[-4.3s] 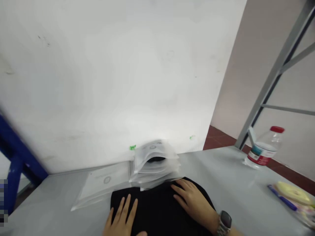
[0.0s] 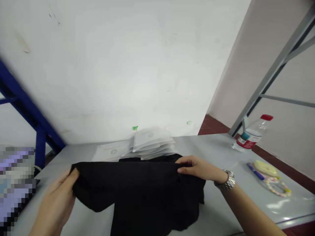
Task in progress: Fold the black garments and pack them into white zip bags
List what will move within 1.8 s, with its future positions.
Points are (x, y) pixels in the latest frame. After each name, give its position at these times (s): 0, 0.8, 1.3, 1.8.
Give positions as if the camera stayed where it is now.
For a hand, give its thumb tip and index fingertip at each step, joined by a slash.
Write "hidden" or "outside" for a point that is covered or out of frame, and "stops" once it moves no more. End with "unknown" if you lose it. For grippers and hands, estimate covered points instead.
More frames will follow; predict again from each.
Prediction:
black garment: (140, 184) (149, 190) (155, 177) (165, 170)
left hand: (88, 163)/(90, 164) (103, 182)/(106, 174) (83, 157)/(89, 149) (125, 132)/(125, 133)
right hand: (180, 170)/(175, 171) (195, 159)/(190, 159) (228, 128)/(222, 128) (217, 193)/(207, 186)

